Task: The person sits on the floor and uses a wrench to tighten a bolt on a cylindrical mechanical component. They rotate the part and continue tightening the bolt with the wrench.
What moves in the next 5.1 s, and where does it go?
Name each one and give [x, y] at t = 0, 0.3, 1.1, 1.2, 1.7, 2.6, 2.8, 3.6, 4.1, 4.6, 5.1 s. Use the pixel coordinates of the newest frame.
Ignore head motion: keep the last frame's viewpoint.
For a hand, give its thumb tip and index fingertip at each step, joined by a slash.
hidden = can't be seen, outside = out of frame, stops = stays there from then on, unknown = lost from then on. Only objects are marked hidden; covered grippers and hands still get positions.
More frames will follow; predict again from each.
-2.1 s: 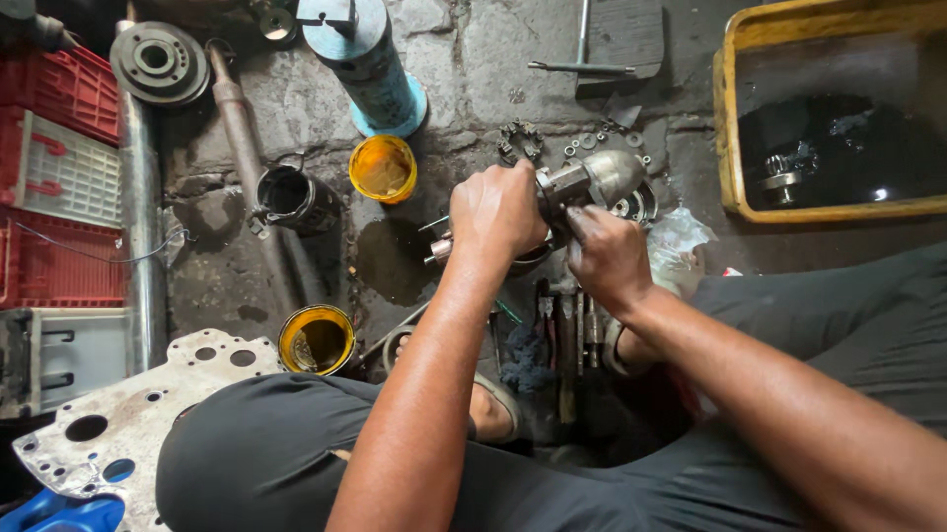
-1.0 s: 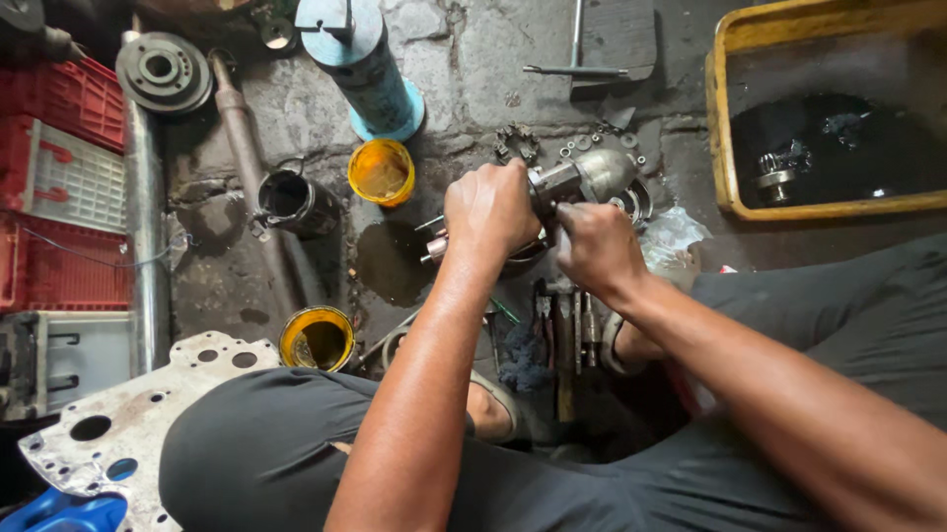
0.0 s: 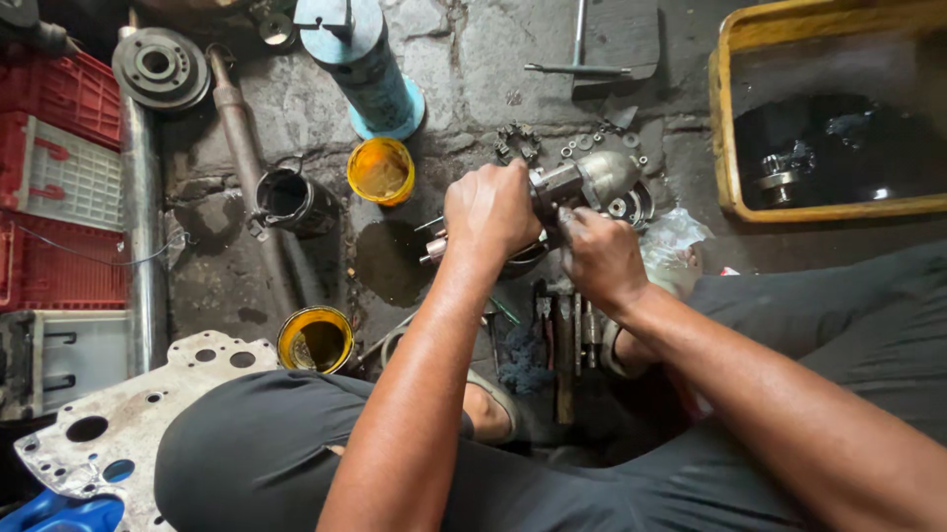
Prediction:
cylindrical metal starter motor: [536, 204] [536, 203] [537, 205] [534, 205] [538, 202] [531, 208] [529, 214] [516, 211] [507, 223] [502, 221] [498, 211]
small steel wrench: [570, 216] hidden hidden hidden hidden hidden hidden [650, 131] [594, 168] [572, 187] [565, 198]
left hand: [522, 205]/[515, 190] [527, 205]/[515, 186] [518, 208]/[513, 190] [517, 210]/[512, 191] [517, 205]/[513, 187] [516, 205]/[515, 187] [517, 201]/[518, 189] [518, 242]/[512, 198] [536, 257]/[519, 202] [523, 258]/[518, 202] [508, 238]/[507, 209]
right hand: [566, 238]/[560, 212] [574, 210]/[590, 207] [578, 206]/[578, 201] [575, 212]/[584, 205] [566, 221]/[571, 223] [560, 229]/[571, 231] [554, 225]/[563, 232] [610, 137]/[604, 166] [562, 188]/[562, 196] [553, 196]/[556, 212] [548, 205]/[544, 208]

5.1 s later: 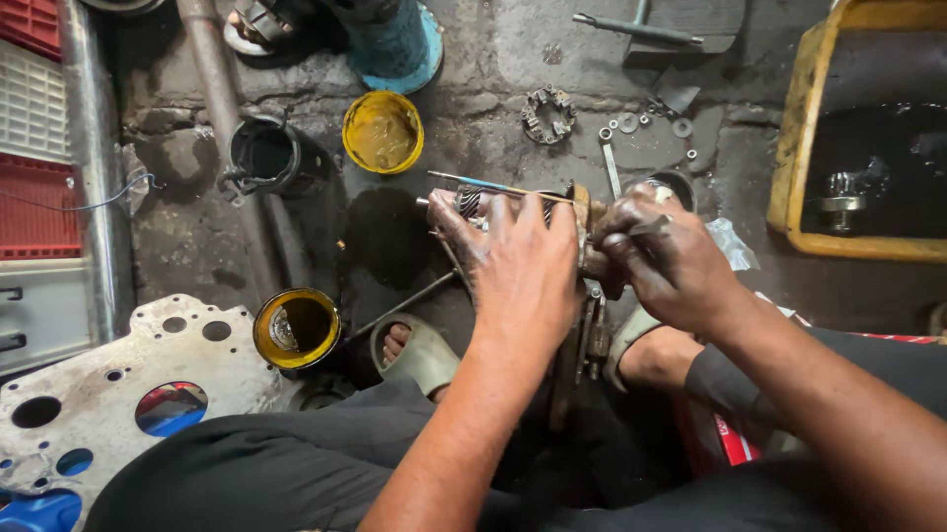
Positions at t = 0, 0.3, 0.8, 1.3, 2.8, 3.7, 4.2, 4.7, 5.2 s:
small steel wrench: [636, 229] [617, 225] [626, 210] [604, 211] [616, 210] [638, 229] [617, 205] [628, 226] [639, 205]
left hand: [553, 263]/[558, 229] [555, 269]/[557, 234] [563, 278]/[565, 235] [566, 279]/[573, 233] [559, 277]/[575, 237] [558, 279]/[571, 238] [564, 278]/[574, 236] [557, 266]/[570, 237] [564, 276]/[575, 233]
right hand: [612, 233]/[605, 237] [612, 236]/[608, 243] [613, 213]/[603, 229] [606, 183]/[612, 213] [615, 187]/[613, 216] [624, 226]/[611, 245] [621, 186]/[617, 206] [625, 213]/[613, 230] [635, 192]/[623, 217]

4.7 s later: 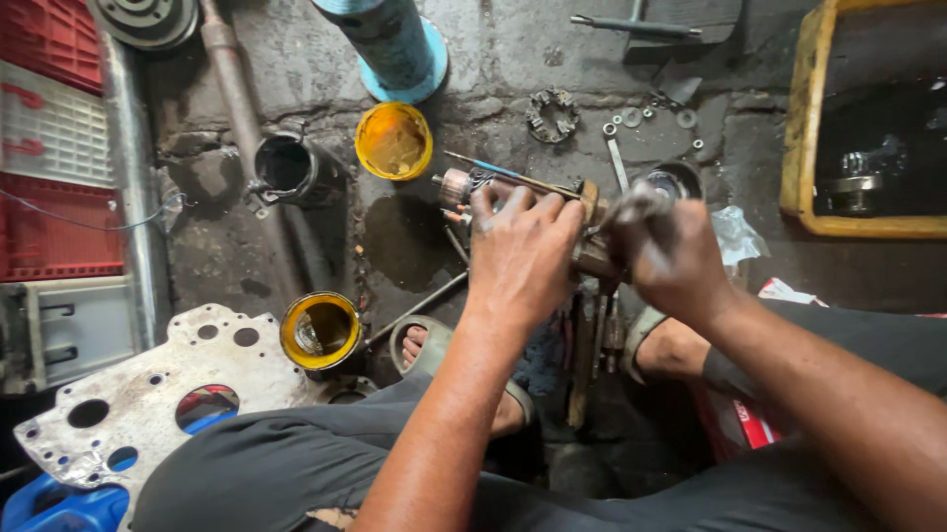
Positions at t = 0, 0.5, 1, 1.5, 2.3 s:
small steel wrench: [624, 210] [636, 190] [629, 193] [625, 189] [636, 180]
left hand: [558, 252]/[569, 223] [566, 262]/[574, 219] [566, 270]/[573, 222] [568, 260]/[578, 218] [567, 271]/[575, 223]
right hand: [621, 197]/[611, 214] [631, 177]/[621, 202] [630, 171]/[622, 192] [624, 177]/[615, 200] [629, 164]/[619, 184]

